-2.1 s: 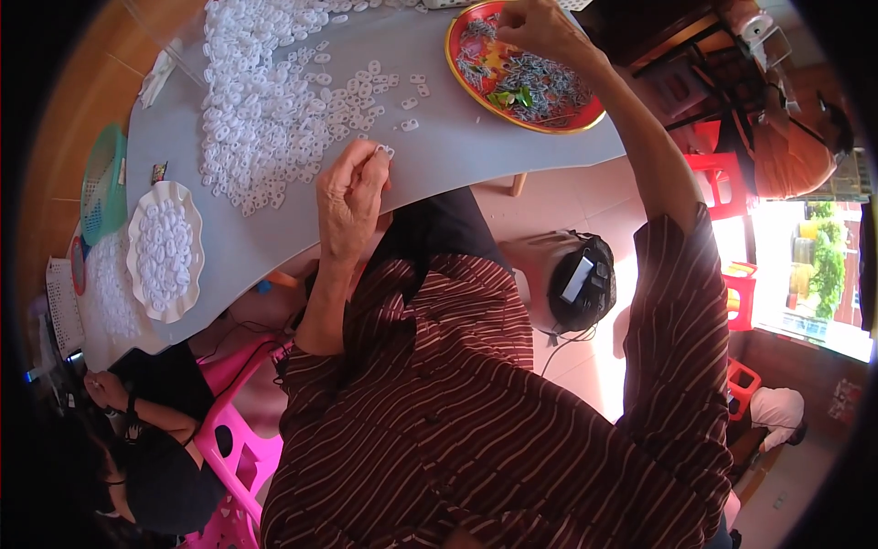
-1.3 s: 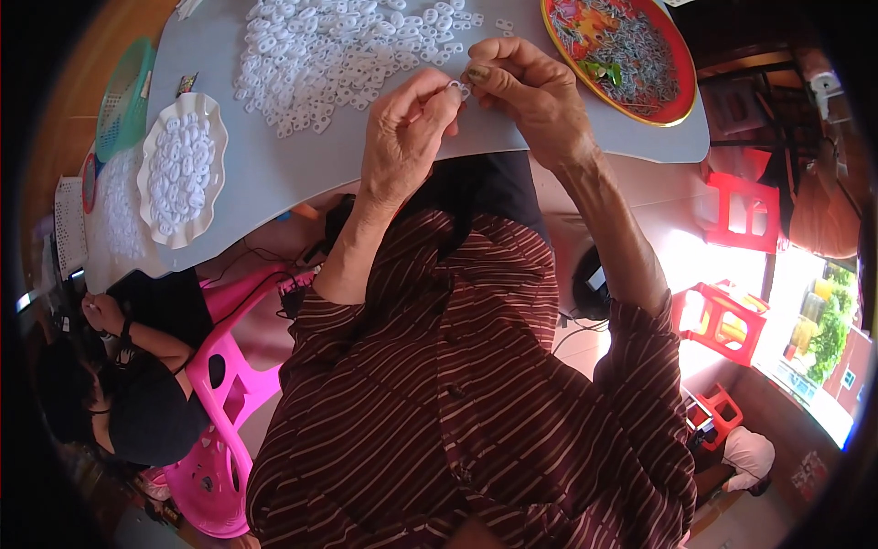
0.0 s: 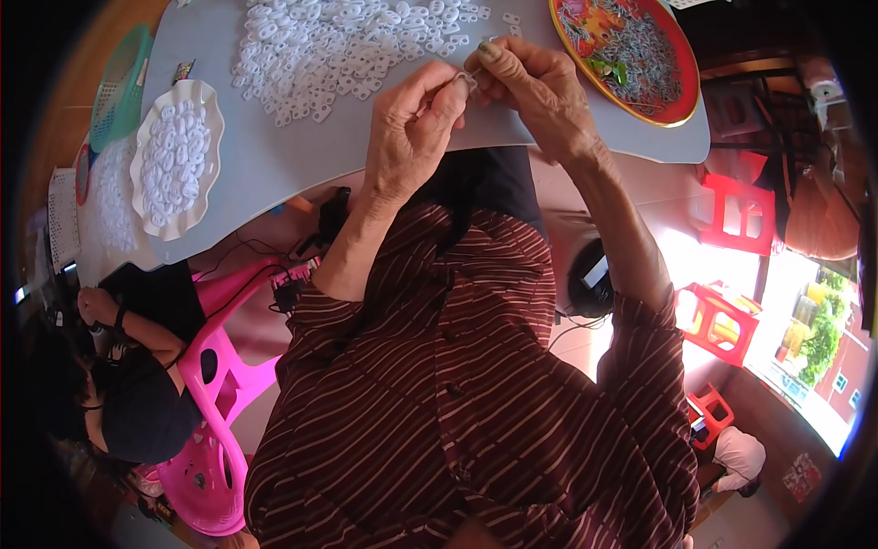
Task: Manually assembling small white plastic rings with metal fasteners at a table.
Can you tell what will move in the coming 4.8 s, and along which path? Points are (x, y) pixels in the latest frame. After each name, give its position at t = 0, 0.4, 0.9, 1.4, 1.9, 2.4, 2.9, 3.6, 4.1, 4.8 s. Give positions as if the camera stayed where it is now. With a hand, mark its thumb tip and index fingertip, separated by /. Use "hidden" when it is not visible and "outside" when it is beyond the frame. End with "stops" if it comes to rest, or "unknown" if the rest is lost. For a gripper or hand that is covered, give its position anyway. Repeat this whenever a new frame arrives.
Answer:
flat white two-hole plastic piece: (466, 82) (470, 89) (469, 87) (472, 84) (500, 81) (527, 69) (519, 75) (480, 60) (478, 65) (479, 68)
white oval plastic ring: hidden hidden hidden hidden hidden hidden hidden (455, 40) (461, 59) (469, 60)
left hand: (463, 84)/(462, 91) (469, 91)/(468, 98) (468, 90)/(468, 95) (469, 86)/(472, 91) (460, 81)/(465, 79) (475, 13)/(487, 3) outside (443, 38)/(456, 33) (458, 63)/(460, 57) (457, 61)/(463, 50)
right hand: (477, 62)/(472, 73) (475, 71)/(469, 77) (479, 69)/(473, 77) (478, 69)/(474, 78) (504, 86)/(504, 83) (528, 80)/(525, 76) (522, 86)/(520, 82) (482, 66)/(478, 59) stops

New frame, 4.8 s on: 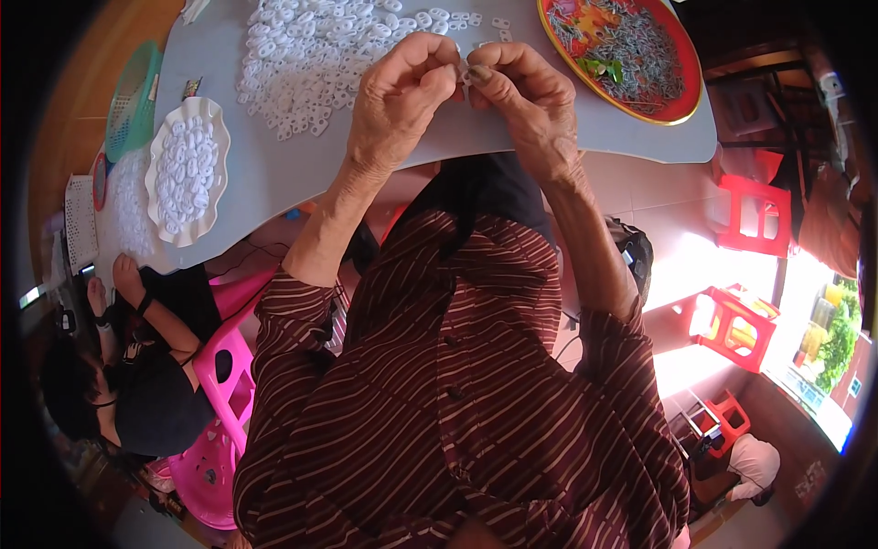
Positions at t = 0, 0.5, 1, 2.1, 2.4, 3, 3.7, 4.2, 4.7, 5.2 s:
left hand: (449, 69)/(455, 58) (437, 61)/(439, 46) (439, 59)/(443, 46) (451, 60)/(450, 43) (448, 62)/(445, 73) stops
right hand: (473, 73)/(471, 66) (470, 75)/(470, 60) (469, 77)/(475, 54) (471, 78)/(472, 53) (469, 79)/(471, 53) (454, 98)/(459, 68) (464, 85)/(469, 54) (464, 88)/(470, 56) (463, 91)/(464, 62) (449, 100)/(458, 71)

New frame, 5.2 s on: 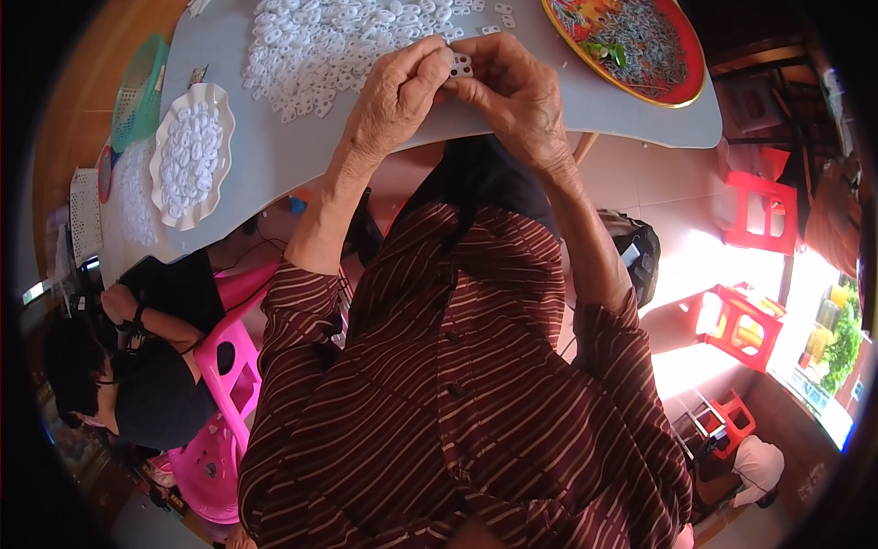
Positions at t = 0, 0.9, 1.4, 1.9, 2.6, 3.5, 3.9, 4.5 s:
flat white two-hole plastic piece: hidden hidden hidden hidden (484, 12) (435, 45) (425, 50) (439, 73)
left hand: (446, 53)/(443, 57) (450, 63)/(446, 68) (455, 64)/(452, 67) (463, 86)/(460, 96) (451, 77)/(450, 92) (432, 55)/(428, 49) (426, 56)/(431, 57) (430, 75)/(436, 78)
right hand: (450, 83)/(459, 54) (459, 83)/(468, 70) (471, 67)/(466, 59) outside (496, 8)/outside (454, 46)/(442, 36) (440, 51)/(437, 49) outside

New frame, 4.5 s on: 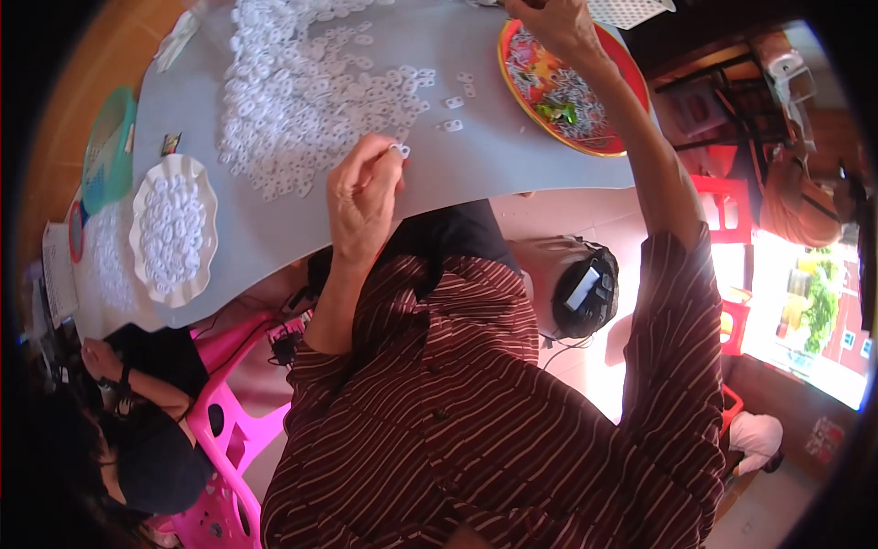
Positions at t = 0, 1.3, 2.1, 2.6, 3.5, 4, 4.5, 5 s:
right hand: (504, 4)/(508, 3) (412, 52)/(405, 45) (525, 47)/(520, 42) (523, 54)/(513, 49) (417, 127)/(408, 121) (417, 135)/(408, 118) (412, 141)/(413, 143) (409, 134)/(407, 139)

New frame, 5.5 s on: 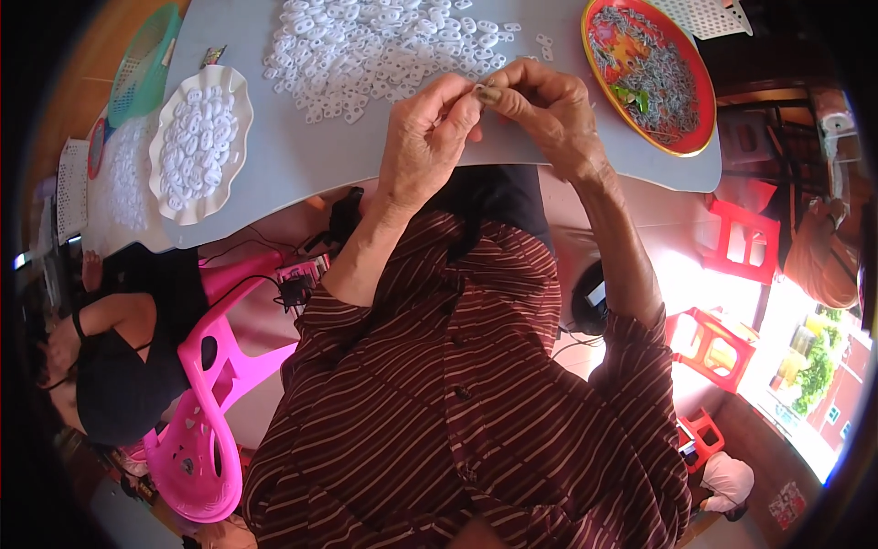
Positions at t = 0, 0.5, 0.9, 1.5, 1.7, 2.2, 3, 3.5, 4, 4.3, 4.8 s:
flat white two-hole plastic piece: (479, 91) (491, 79) (491, 78) (491, 80) (488, 80) (506, 69) (499, 78) (497, 82) (494, 85) (494, 90) (495, 95)
white oval plastic ring: hidden hidden hidden hidden (463, 3) (488, 59) (500, 60) (497, 67) (495, 75) (495, 80) (496, 88)
left hand: (479, 97)/(477, 102) (423, 12)/(438, 1) (429, 8)/(435, 3) (444, 22)/(443, 14) (443, 18)/(439, 12) (478, 51)/(483, 69) (489, 54)/(483, 77) (485, 70)/(479, 74) (477, 71)/(473, 74) (476, 75)/(473, 76) (481, 81)/(472, 87)
right hand: (485, 90)/(485, 94) (498, 89)/(490, 87) (500, 91)/(490, 86) (500, 92)/(489, 87) (499, 91)/(488, 86) (514, 79)/(504, 71) (504, 82)/(512, 54) (499, 88)/(500, 59) (485, 97)/(492, 66) (483, 101)/(495, 77) (485, 105)/(500, 91)

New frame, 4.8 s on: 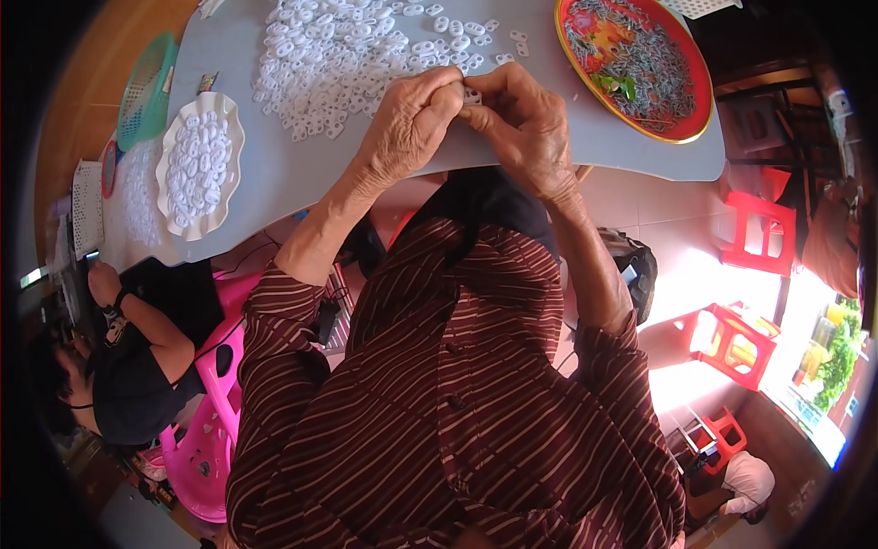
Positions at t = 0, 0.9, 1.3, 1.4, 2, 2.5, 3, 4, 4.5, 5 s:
white oval plastic ring: (472, 92) (475, 77) (471, 78) (461, 74) hidden hidden hidden hidden hidden hidden
flat white two-hole plastic piece: hidden hidden hidden hidden hidden hidden hidden hidden (414, 36) (427, 53)
left hand: (455, 87)/(449, 93) (459, 76)/(456, 80) (452, 71)/(452, 85) (444, 65)/(446, 87) (242, 89)/(237, 93) (222, 122)/(219, 130) (501, 116)/(499, 106) (415, 97)/(415, 85) (419, 99)/(418, 88) (409, 47)/(421, 80)
right hand: (462, 110)/(477, 94) (476, 93)/(476, 64) (480, 91)/(485, 63) (483, 89)/(488, 60) (498, 87)/(496, 71) (518, 63)/(514, 43) (521, 34)/(509, 20) (440, 56)/(436, 44) (425, 33)/(420, 23) (436, 64)/(432, 49)

